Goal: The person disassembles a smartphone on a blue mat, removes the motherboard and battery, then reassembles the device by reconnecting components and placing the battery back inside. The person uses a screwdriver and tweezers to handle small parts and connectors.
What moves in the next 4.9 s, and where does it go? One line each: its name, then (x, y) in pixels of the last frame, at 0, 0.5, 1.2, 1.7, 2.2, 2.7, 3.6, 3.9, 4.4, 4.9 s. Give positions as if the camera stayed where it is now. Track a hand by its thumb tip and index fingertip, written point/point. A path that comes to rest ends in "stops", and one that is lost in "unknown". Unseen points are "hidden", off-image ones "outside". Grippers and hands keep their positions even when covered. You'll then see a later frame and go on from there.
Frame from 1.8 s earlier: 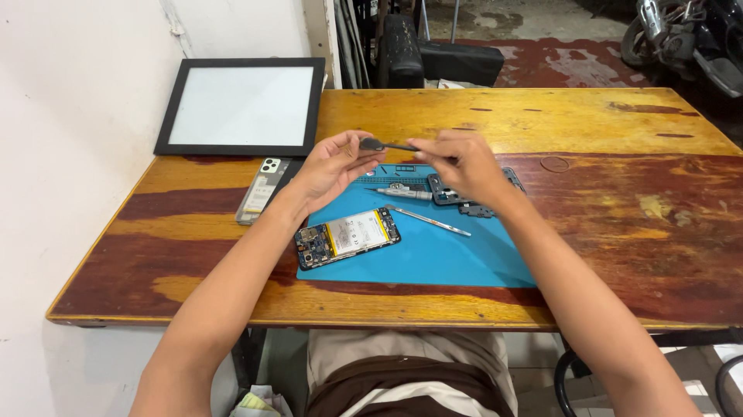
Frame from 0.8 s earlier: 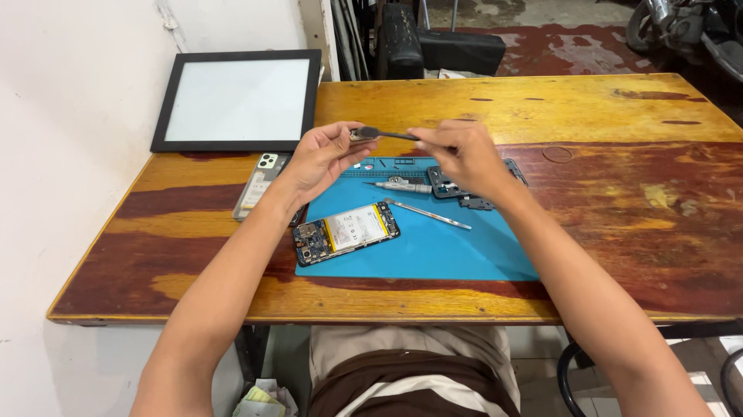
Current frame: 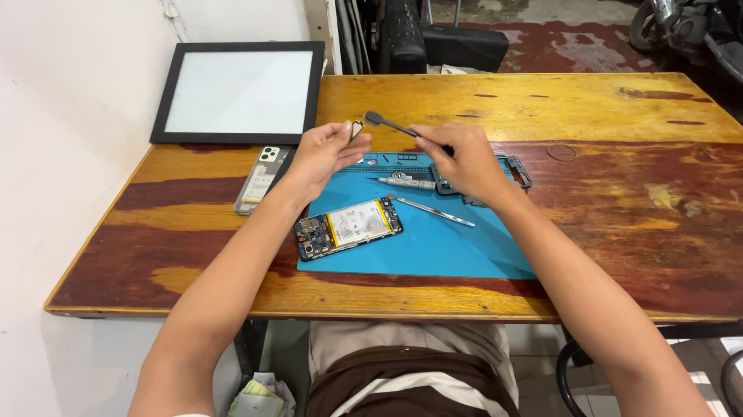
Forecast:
black cleaning brush: (409, 132) (406, 143) (425, 184) (418, 178) (410, 171) stops
small silver and black phone component: (355, 130) (360, 129) (394, 190) (391, 203) (394, 215) (394, 218) (394, 219) (395, 222) (394, 228) (394, 228)
left hand: (349, 125)/(361, 130) (354, 125)/(359, 129) (392, 186)/(395, 185) (394, 193)/(395, 192) (386, 204)/(386, 200) (389, 206)/(388, 202) (390, 214)/(385, 198) (389, 216)/(385, 200) (392, 215)/(386, 195) (393, 201)/(385, 190)
right hand: (420, 143)/(414, 127) (412, 156)/(407, 143) (423, 196)/(426, 179) (400, 198)/(396, 184) (398, 213)/(399, 211) (392, 221)/(402, 220) (392, 222)/(410, 215) (406, 225)/(400, 221) (416, 223)/(406, 220) (415, 195)/(418, 188)

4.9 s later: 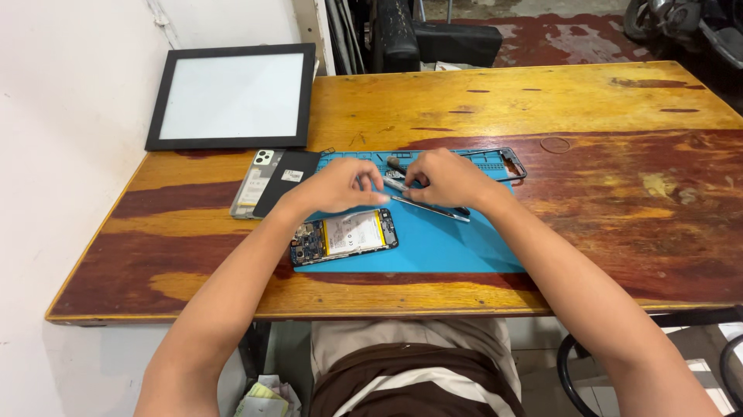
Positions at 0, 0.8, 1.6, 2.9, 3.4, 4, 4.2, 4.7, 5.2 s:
silver precision screwdriver: (395, 184) (393, 190) (374, 180) hidden (380, 180) stops
black phone speaker module: (394, 175) (394, 175) (398, 175) (380, 168) (375, 163) (379, 164) (377, 166) (376, 170) (380, 173)
left hand: (387, 202)/(379, 191) (383, 198)/(379, 187) (357, 176)/(363, 172) (384, 180)/(378, 177) (376, 176)/(371, 171) (370, 165)/(371, 164) (369, 163)/(371, 163) (367, 160)/(365, 161) (362, 179)/(364, 172)
right hand: (409, 195)/(412, 187) (420, 177)/(415, 164) (417, 181)/(416, 172) (400, 171)/(393, 160) (385, 173)/(382, 153) (383, 169)/(388, 166) (384, 169)/(388, 167) (387, 174)/(392, 171) (395, 176)/(396, 170)

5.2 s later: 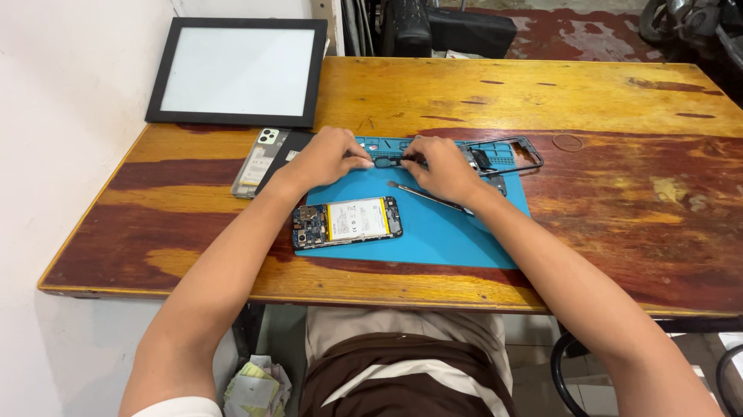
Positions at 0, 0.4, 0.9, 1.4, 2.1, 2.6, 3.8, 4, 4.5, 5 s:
black phone speaker module: (389, 161) (393, 153) (397, 151) (440, 129) hidden hidden (551, 176) stops
black phone midframe: (496, 156) (496, 156) (496, 156) (496, 156) (491, 167) (498, 164) (496, 157) (490, 157) (462, 133) (391, 125)
left hand: (370, 166)/(372, 159) (375, 171)/(377, 156) (371, 162)/(375, 158) (375, 155)/(372, 150) (376, 213)/(386, 205) (375, 208)/(385, 202) (375, 188)/(376, 174) (375, 187)/(377, 173) (370, 171)/(372, 167) (386, 159)/(358, 87)
right hand: (404, 165)/(405, 160) (408, 160)/(410, 154) (411, 160)/(413, 154) (450, 117)/(456, 121) (462, 146)/(473, 150) (472, 153)/(478, 148) (519, 146)/(530, 138) (520, 144)/(527, 138) (511, 133)/(519, 129) (451, 141)/(457, 138)

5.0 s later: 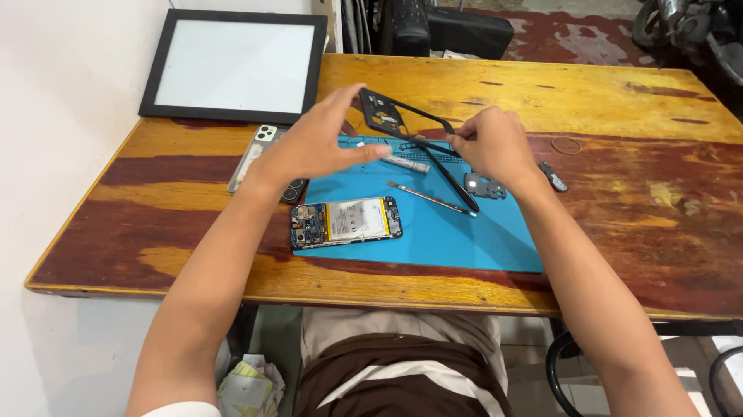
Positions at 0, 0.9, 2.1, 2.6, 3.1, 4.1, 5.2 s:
opened smartphone body with battery: (346, 222) (346, 222) (341, 223) (354, 225) (367, 229) (372, 229) (381, 220)
black phone midframe: (409, 122) (337, 192) (337, 222) (350, 222) (363, 228) (371, 227) (378, 219)
left hand: (389, 155)/(362, 82) (308, 219)/(285, 164) (311, 261)/(294, 205) (317, 256)/(315, 209) (328, 254)/(321, 211) (403, 271)/(364, 199) (353, 226)/(356, 189)
right hand: (454, 139)/(460, 136) (395, 197)/(388, 167) (389, 257)/(388, 194) (400, 252)/(388, 203) (414, 262)/(416, 212) (425, 258)/(408, 209) (433, 249)/(424, 200)

